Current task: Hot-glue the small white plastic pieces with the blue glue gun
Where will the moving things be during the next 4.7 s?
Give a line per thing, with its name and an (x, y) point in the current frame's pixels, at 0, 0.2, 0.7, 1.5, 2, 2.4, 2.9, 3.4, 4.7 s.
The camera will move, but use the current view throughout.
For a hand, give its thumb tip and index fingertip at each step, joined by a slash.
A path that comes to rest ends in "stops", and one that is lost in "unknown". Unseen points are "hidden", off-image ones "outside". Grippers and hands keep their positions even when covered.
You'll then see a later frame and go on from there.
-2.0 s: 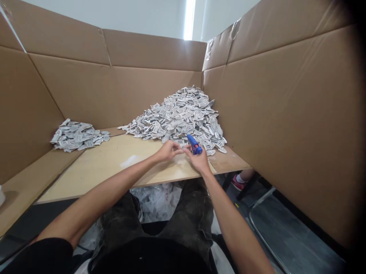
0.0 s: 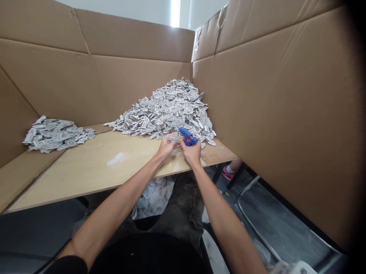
blue glue gun: (188, 137) (188, 137) (189, 137) (182, 140) (186, 138) (182, 138) (181, 139) (180, 139) (177, 140)
small white plastic pieces: (174, 141) (174, 141) (171, 139) (163, 142) (168, 146) (165, 143) (168, 143) (169, 142) (161, 139)
left hand: (180, 139)/(176, 136) (181, 138)/(176, 138) (179, 140)/(169, 136) (165, 145)/(163, 140) (173, 148)/(169, 144) (170, 140)/(167, 144) (171, 140)/(167, 142) (171, 140)/(166, 143) (167, 143)/(164, 137)
right hand: (180, 138)/(182, 139) (180, 139)/(182, 140) (181, 137)/(185, 138) (173, 139)/(176, 146) (173, 141)/(179, 141) (171, 144)/(177, 143) (169, 145)/(177, 146) (168, 146)/(177, 146) (172, 140)/(172, 147)

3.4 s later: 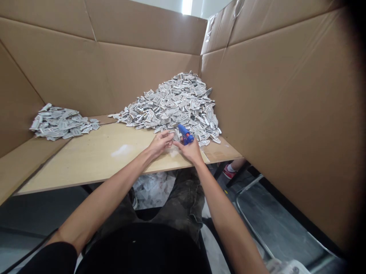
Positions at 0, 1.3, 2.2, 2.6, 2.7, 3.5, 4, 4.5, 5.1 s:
small white plastic pieces: (174, 137) (166, 133) (166, 133) (166, 133) (166, 132) (165, 132) (165, 138) stops
left hand: (177, 135)/(171, 137) (172, 137)/(169, 131) (172, 137)/(168, 131) (173, 137)/(167, 132) (173, 136)/(166, 133) (172, 134)/(166, 131) (169, 132)/(164, 134) stops
right hand: (173, 141)/(181, 141) (178, 135)/(177, 142) (176, 136)/(177, 143) (176, 136)/(179, 144) (175, 137)/(179, 145) (179, 135)/(182, 138) (182, 131)/(181, 142) (178, 134)/(180, 145) (172, 138)/(179, 146)

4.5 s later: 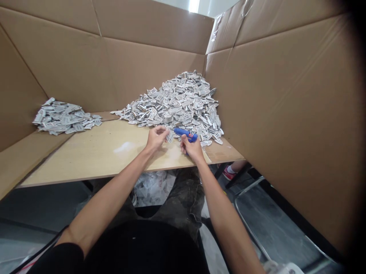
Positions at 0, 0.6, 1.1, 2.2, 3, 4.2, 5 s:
blue glue gun: (186, 135) (182, 137) (192, 133) (190, 134) (182, 135) (197, 133) (189, 133)
left hand: (172, 130)/(167, 132) (173, 131)/(166, 134) (175, 134)/(170, 135) (123, 134)/(115, 133) (172, 138)/(167, 139) (171, 141)/(171, 140) (179, 139)/(177, 132)
right hand: (182, 133)/(182, 144) (175, 137)/(182, 146) (182, 134)/(187, 140) (183, 132)/(186, 140) (180, 139)/(181, 139) (189, 137)/(192, 135) (184, 134)/(185, 138)

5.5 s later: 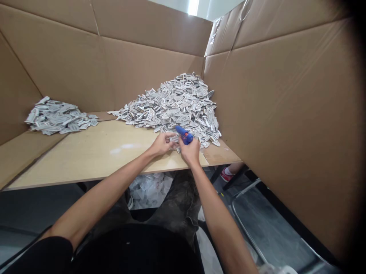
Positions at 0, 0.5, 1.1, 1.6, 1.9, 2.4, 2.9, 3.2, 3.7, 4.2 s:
blue glue gun: (185, 135) (185, 135) (180, 137) (179, 136) (180, 137) (173, 139) (184, 133) (185, 135) (180, 136) (181, 136)
small white plastic pieces: (173, 139) (169, 134) (166, 134) (166, 133) (165, 133) (165, 132) (166, 131) (163, 134) (166, 136) (166, 136)
left hand: (180, 144)/(179, 136) (172, 138)/(167, 132) (171, 132)/(168, 132) (171, 137)/(170, 129) (171, 137)/(170, 130) (169, 136)/(168, 133) (172, 135)/(168, 130) (167, 133)/(163, 135) stops
right hand: (179, 137)/(181, 140) (178, 135)/(180, 138) (173, 137)/(174, 140) (172, 138)/(173, 139) (173, 138)/(173, 138) (172, 142)/(172, 142) (181, 138)/(180, 138) (178, 134)/(180, 142) (174, 136)/(176, 145) (175, 137)/(177, 145)

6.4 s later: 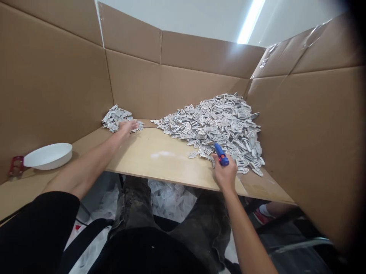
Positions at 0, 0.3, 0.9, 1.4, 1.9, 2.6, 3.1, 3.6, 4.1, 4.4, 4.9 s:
small white plastic pieces: hidden hidden hidden hidden (196, 152) (208, 155) (207, 155) (205, 152) (202, 150) stops
left hand: (140, 120)/(136, 121) (165, 144)/(160, 142) (185, 151)/(180, 151) (206, 157)/(204, 159) (197, 156)/(194, 156) (216, 160)/(211, 155) (214, 158)/(213, 157) (215, 155)/(208, 154) (211, 153)/(201, 150) (209, 154)/(205, 153) (207, 156)/(204, 152)
right hand: (215, 154)/(219, 163) (215, 153)/(219, 162) (212, 155)/(217, 162) (214, 156)/(216, 158) (218, 156)/(219, 157) (216, 156)/(217, 159) (214, 157)/(215, 159) (220, 153)/(221, 159) (218, 153)/(217, 159) (215, 154)/(216, 161) (212, 155)/(212, 164)

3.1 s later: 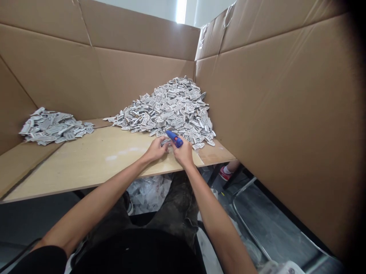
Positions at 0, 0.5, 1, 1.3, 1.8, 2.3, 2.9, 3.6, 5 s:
blue glue gun: (175, 139) (180, 137) (180, 137) (178, 138) (173, 141) (172, 141) (172, 141) (165, 146) (176, 139)
small white plastic pieces: (166, 142) (163, 139) (159, 138) (159, 138) (159, 139) (158, 138) stops
left hand: (172, 143)/(172, 142) (171, 140)/(167, 140) (168, 139)/(160, 138) (167, 140)/(164, 140) (165, 143)/(163, 139) (166, 144)/(164, 139) (167, 144)/(163, 139) (165, 142)/(161, 137) (160, 137)/(157, 137)
right hand: (171, 142)/(173, 143) (175, 136)/(178, 142) (172, 137)/(175, 142) (170, 138)/(174, 145) (167, 140)/(171, 149) (167, 140)/(171, 148) (165, 140)/(169, 146) (158, 148)/(165, 145) (174, 134)/(172, 144)

